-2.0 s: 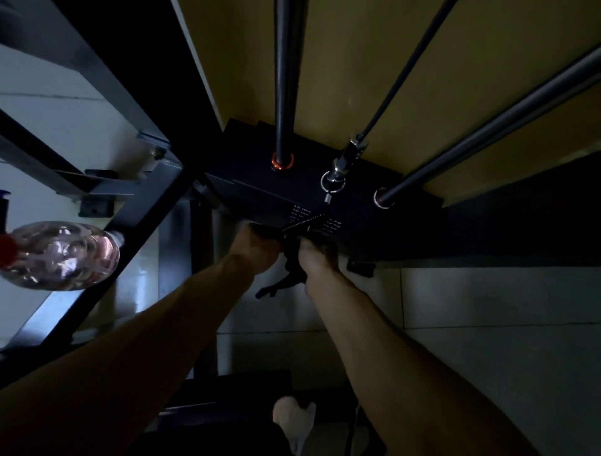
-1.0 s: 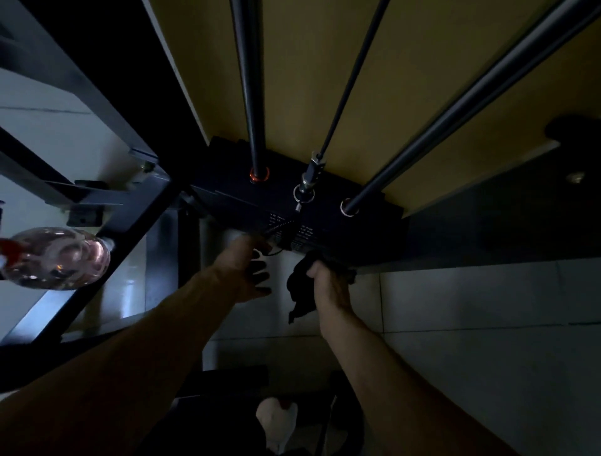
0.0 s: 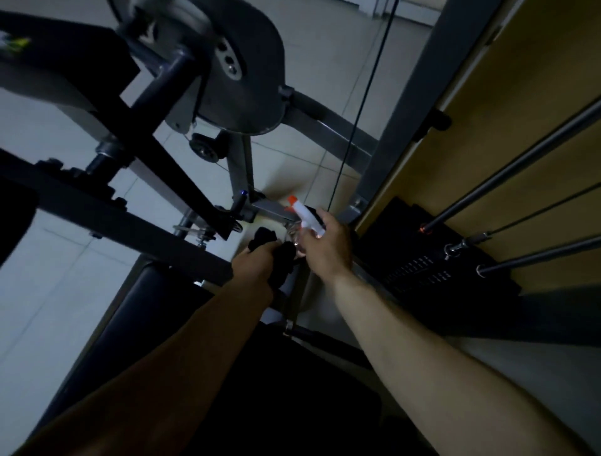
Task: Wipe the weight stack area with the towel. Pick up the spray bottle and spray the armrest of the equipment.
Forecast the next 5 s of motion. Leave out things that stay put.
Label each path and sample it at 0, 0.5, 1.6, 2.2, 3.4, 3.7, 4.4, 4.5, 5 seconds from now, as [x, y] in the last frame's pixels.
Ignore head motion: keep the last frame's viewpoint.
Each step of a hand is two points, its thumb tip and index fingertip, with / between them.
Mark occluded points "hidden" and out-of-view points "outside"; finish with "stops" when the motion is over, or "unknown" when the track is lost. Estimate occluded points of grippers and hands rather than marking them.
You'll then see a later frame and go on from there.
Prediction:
black towel: [276, 256] [270, 296] hidden hidden hidden hidden hidden hidden outside
clear spray bottle with white and red nozzle: [302, 231] [333, 278] hidden hidden hidden hidden hidden hidden hidden
left hand: [285, 244]/[278, 249] [287, 269]/[281, 281] unknown
right hand: [302, 221]/[312, 210] [349, 258]/[359, 262] unknown

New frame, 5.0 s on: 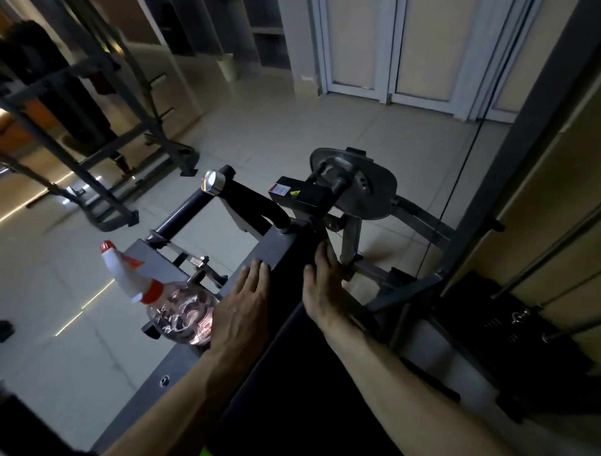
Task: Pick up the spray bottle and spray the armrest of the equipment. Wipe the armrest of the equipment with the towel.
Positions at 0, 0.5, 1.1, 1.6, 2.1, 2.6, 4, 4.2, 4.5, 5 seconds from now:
black towel: [308, 263] [295, 307] [308, 291] [312, 274] [300, 311] [296, 305] [312, 291] [273, 351] [303, 287] [303, 303]
left hand: [259, 306]/[260, 260] [267, 310]/[260, 264] [264, 311]/[259, 264] [264, 310]/[260, 264] [276, 311]/[259, 263] [272, 308]/[260, 262] [244, 386]/[249, 337] [245, 397]/[254, 350] [239, 410]/[242, 361] [243, 421]/[243, 366]
right hand: [310, 262]/[318, 244] [290, 298]/[296, 284] [307, 290]/[307, 276] [314, 269]/[308, 255] [282, 313]/[302, 286] [302, 299]/[304, 281] [303, 291]/[306, 272] [265, 356]/[260, 338] [297, 288]/[293, 271] [297, 303]/[294, 286]

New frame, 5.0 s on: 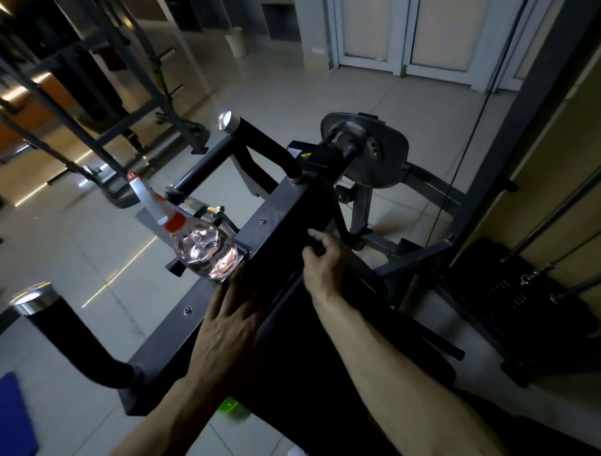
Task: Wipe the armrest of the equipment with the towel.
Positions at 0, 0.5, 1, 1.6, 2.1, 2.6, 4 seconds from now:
black towel: [314, 249] [297, 274] [306, 271] [255, 322] [259, 315] [254, 339] [251, 315]
left hand: [259, 347]/[258, 301] [232, 344]/[196, 302] [234, 330]/[197, 292] [228, 339]/[196, 298] [227, 339]/[197, 296] [215, 360]/[193, 303] [180, 390]/[182, 331]
right hand: [308, 249]/[305, 233] [292, 275]/[292, 258] [300, 276]/[320, 261] [249, 325]/[243, 308] [253, 321]/[248, 303] [245, 340]/[244, 326] [244, 315]/[239, 300]

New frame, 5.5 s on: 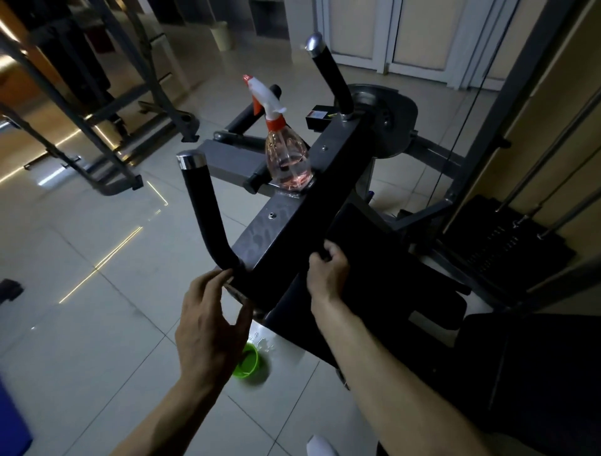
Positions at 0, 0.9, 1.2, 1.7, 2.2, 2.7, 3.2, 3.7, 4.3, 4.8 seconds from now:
black towel: [320, 255] [299, 275] [274, 312] [240, 339] [247, 332] [224, 298] [238, 306] [258, 313] [235, 293] [270, 165]
left hand: [251, 308]/[233, 273] [249, 295]/[225, 255] [241, 292]/[221, 258] [217, 343]/[227, 341] [259, 330]/[260, 326] [229, 300]/[223, 292] [244, 305]/[235, 293] [261, 312]/[250, 302] [216, 287]/[231, 287] [248, 147]/[252, 145]
right hand: [314, 258]/[318, 244] [292, 276]/[288, 260] [266, 313]/[264, 304] [234, 344]/[238, 325] [294, 293]/[287, 294] [280, 284]/[276, 291] [284, 282]/[280, 289] [283, 282]/[279, 288] [269, 260]/[268, 264] [273, 141]/[284, 109]

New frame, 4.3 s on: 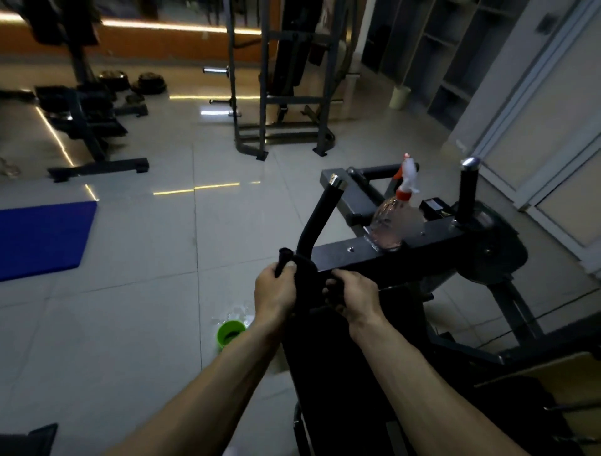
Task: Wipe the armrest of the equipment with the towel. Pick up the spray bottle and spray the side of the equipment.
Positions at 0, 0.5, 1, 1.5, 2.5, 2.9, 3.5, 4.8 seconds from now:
black towel: [300, 275] [386, 218] [339, 129] [222, 135] [318, 203] [313, 209] [312, 227] hidden
clear spray bottle with white and red nozzle: [393, 215] [401, 210] [397, 159] [266, 149] [310, 216] [276, 220] [265, 219] hidden
left hand: [293, 263]/[299, 270] [382, 198]/[384, 198] [331, 100]/[334, 103] [222, 114]/[223, 121] [333, 200]/[326, 209] [324, 206]/[322, 215] [323, 223]/[323, 232] unknown
right hand: [333, 274]/[330, 276] [397, 204]/[419, 189] [405, 115]/[410, 115] [268, 100]/[275, 110] [336, 186]/[341, 191] [304, 211]/[307, 211] [295, 216]/[293, 218] unknown

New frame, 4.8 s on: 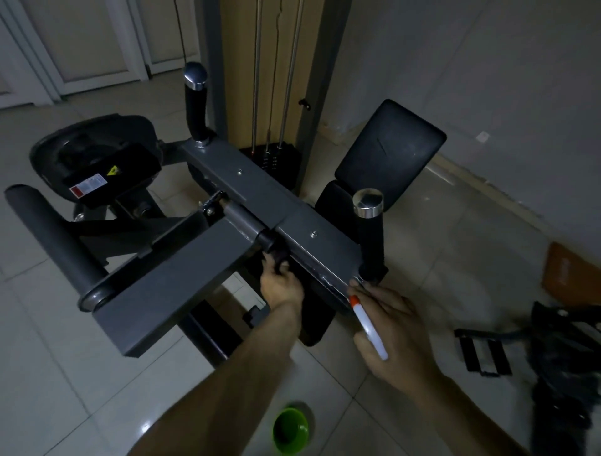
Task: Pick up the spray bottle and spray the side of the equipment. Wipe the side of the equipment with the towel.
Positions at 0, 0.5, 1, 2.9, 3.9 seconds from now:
black towel: hidden [285, 258] [278, 259] [359, 314] [306, 279]
clear spray bottle with white and red nozzle: hidden [374, 338] [379, 354] [416, 407] [391, 365]

